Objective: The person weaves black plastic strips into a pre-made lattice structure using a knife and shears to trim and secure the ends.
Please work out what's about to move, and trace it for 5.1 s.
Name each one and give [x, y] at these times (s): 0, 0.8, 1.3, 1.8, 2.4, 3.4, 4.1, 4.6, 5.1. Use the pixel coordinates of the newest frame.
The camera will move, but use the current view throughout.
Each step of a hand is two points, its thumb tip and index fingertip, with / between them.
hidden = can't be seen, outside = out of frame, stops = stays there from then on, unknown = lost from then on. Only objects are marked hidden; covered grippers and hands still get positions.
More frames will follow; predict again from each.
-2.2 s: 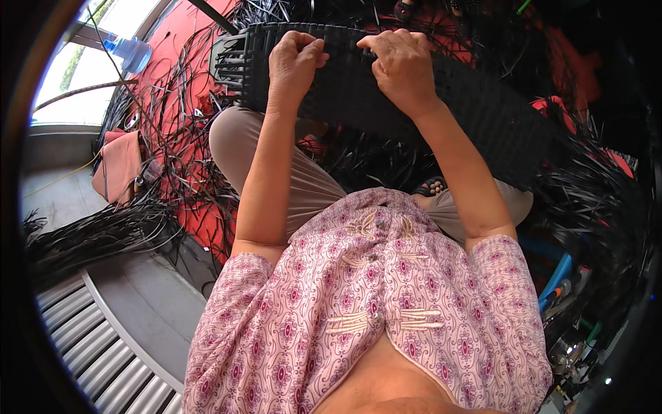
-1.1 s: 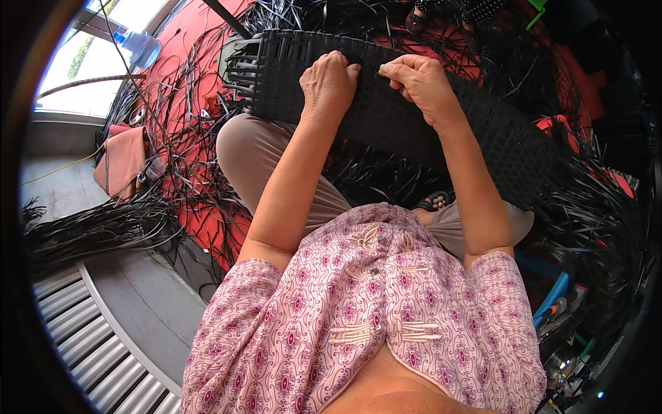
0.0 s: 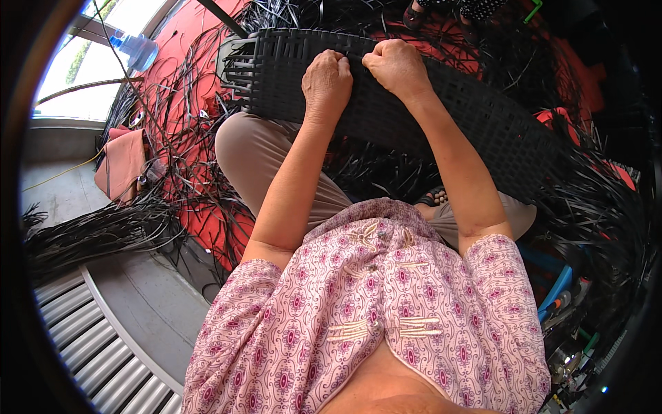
black woven lattice panel: [398, 109] [398, 109] [398, 107] [394, 106] [384, 100] [393, 105] stops
black plastic weaving strip: [357, 59] [354, 59] [356, 62] [350, 61] [298, 27] [337, 51] [331, 53] [326, 53] [323, 52]
left hand: [344, 58]/[340, 60] [344, 57]/[339, 61] [348, 59]/[348, 60] [330, 48]/[328, 51] [288, 18]/[284, 20] [326, 51]/[317, 48] [319, 51]/[318, 50] [318, 53]/[314, 50] [313, 52]/[314, 47]
right hand: [369, 58]/[375, 62] [363, 60]/[370, 59] [363, 59]/[371, 59] [363, 68]/[361, 50] [306, 29]/[296, 25] [344, 46]/[342, 51] [341, 54]/[345, 54] [332, 51]/[338, 48] [328, 49]/[337, 49]

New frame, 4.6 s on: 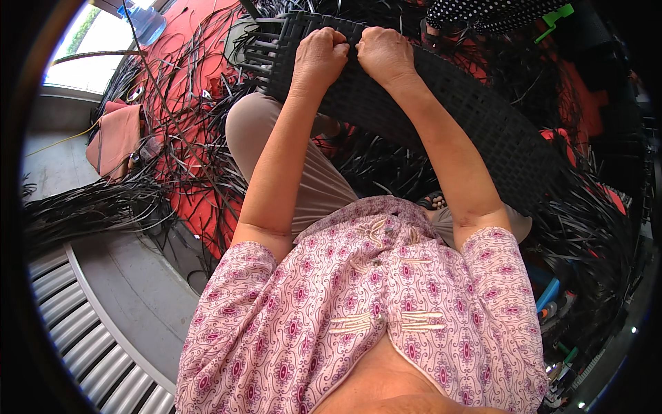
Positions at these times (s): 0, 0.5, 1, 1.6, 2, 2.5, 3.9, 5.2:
black woven lattice panel: [414, 103] [413, 104] [415, 104] [410, 102] [400, 100] [400, 100] [412, 99] [396, 89]
black plastic weaving strip: [353, 46] [350, 45] [352, 44] [347, 41] [321, 20] [328, 18] [329, 40] [281, 8]
left hand: [345, 45]/[340, 41] [340, 43]/[341, 38] [346, 44]/[344, 34] [324, 32]/[322, 34] [308, 22]/[302, 23] [317, 6]/[315, 7] [319, 36]/[316, 36] outside/[266, 3]
right hand: [360, 45]/[366, 43] [357, 42]/[364, 44] [359, 42]/[364, 44] [366, 52]/[362, 32] [333, 23]/[329, 9] [335, 19]/[329, 19] [339, 38]/[346, 36] [290, 11]/[289, 12]

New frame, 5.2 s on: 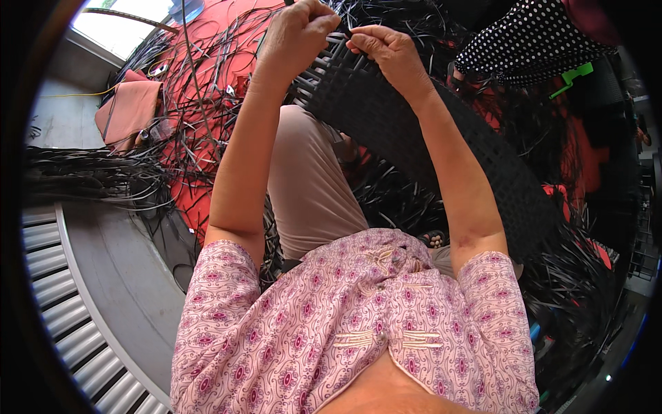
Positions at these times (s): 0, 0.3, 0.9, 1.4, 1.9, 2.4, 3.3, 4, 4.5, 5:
black plastic weaving strip: [345, 31] [356, 41] [357, 58] [359, 57] [355, 58] [358, 58] [356, 58] [356, 57] [351, 52] [337, 53]
left hand: [334, 18]/[332, 21] [343, 22]/[343, 30] [347, 55]/[340, 55] [349, 54]/[341, 54] [345, 53]/[340, 51] [351, 60]/[349, 50] [345, 61]/[351, 51] [344, 55]/[346, 52] [341, 55]/[338, 51] [330, 54]/[330, 51]
right hand: [354, 37]/[351, 36] [368, 44]/[364, 48] [367, 57]/[369, 62] [368, 58]/[370, 61] [363, 62]/[365, 59] [369, 61]/[368, 58] [369, 59]/[370, 59] [365, 61]/[369, 61] [362, 63]/[363, 64] [352, 58]/[353, 60]

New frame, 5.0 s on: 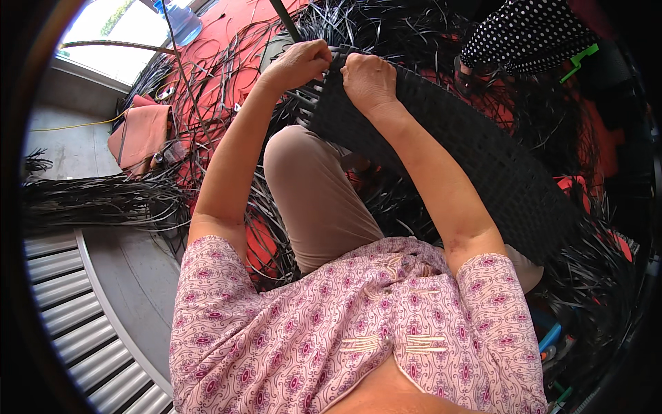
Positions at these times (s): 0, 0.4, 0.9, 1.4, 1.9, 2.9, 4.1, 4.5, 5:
black woven lattice panel: [445, 143] [440, 143] [442, 150] [441, 146] [445, 148] [449, 155] [476, 166] [488, 170] [500, 173]
left hand: [328, 66]/[328, 63] [324, 57]/[327, 47] [297, 48]/[296, 43] [298, 48]/[295, 44] [301, 51]/[298, 46] [290, 53]/[288, 50] [461, 146]/[470, 136] [464, 144]/[475, 132] [463, 136]/[475, 125]
right hand: [351, 68]/[352, 70] [337, 72]/[349, 69] [392, 136]/[408, 108] [392, 111]/[408, 95] [393, 115]/[408, 94] [415, 142]/[441, 118] [463, 161]/[485, 145] [503, 178]/[524, 171] [518, 182]/[528, 174]

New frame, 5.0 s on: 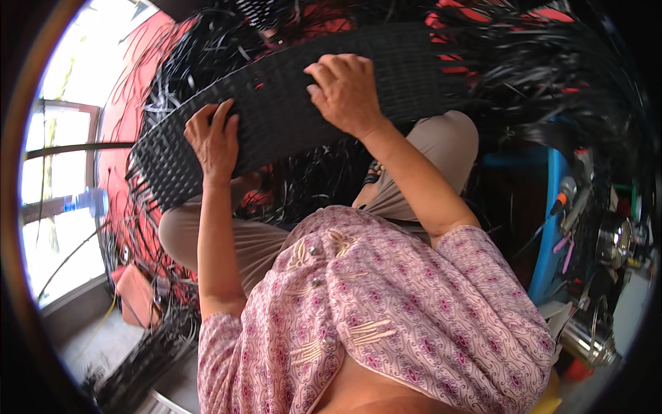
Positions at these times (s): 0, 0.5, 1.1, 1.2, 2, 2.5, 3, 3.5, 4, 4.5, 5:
black woven lattice panel: [290, 101] [294, 115] [274, 130] [278, 128] [279, 128] [280, 123] [257, 124] [252, 118] [250, 124] [244, 124] [254, 132]
left hand: [234, 116]/[231, 100] [221, 135]/[215, 120] [325, 122]/[326, 100] [328, 119]/[328, 98] [359, 121]/[359, 96] [379, 119]/[380, 94] [387, 128]/[387, 97] [313, 135]/[303, 109] [169, 149]/[155, 144] [155, 155]/[139, 146] [212, 146]/[200, 127]
right hand: [313, 88]/[310, 71] [289, 125]/[293, 98] [350, 130]/[355, 107] [363, 124]/[371, 100] [393, 122]/[402, 103] [434, 96]/[430, 97] [444, 83]/[440, 86] [450, 84]/[444, 85] [455, 88]/[446, 92] [457, 89]/[449, 94] [452, 92]/[446, 96]

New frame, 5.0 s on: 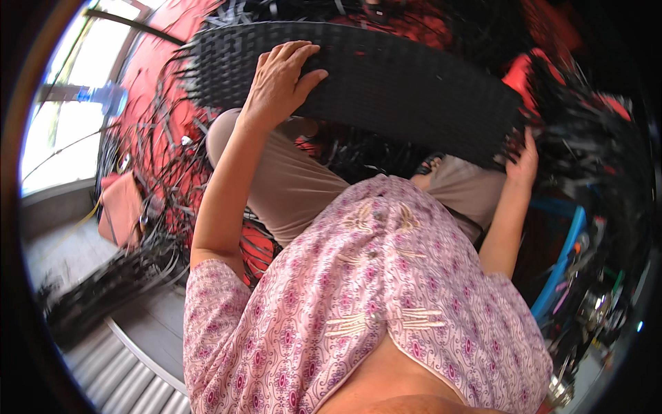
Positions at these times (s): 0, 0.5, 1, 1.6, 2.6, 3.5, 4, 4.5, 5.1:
black woven lattice panel: [357, 81] [422, 88] [422, 85] [412, 94] hidden [408, 94] [402, 88] [407, 85] [414, 90]
left hand: [320, 72]/[314, 48] [426, 99]/[425, 75] [428, 146]/[432, 94] [416, 173]/[424, 116] unknown
right hand: [528, 128]/[520, 128] [526, 174]/[523, 175] [489, 162]/[486, 162] [468, 130]/[465, 131] [465, 123]/[465, 127] unknown

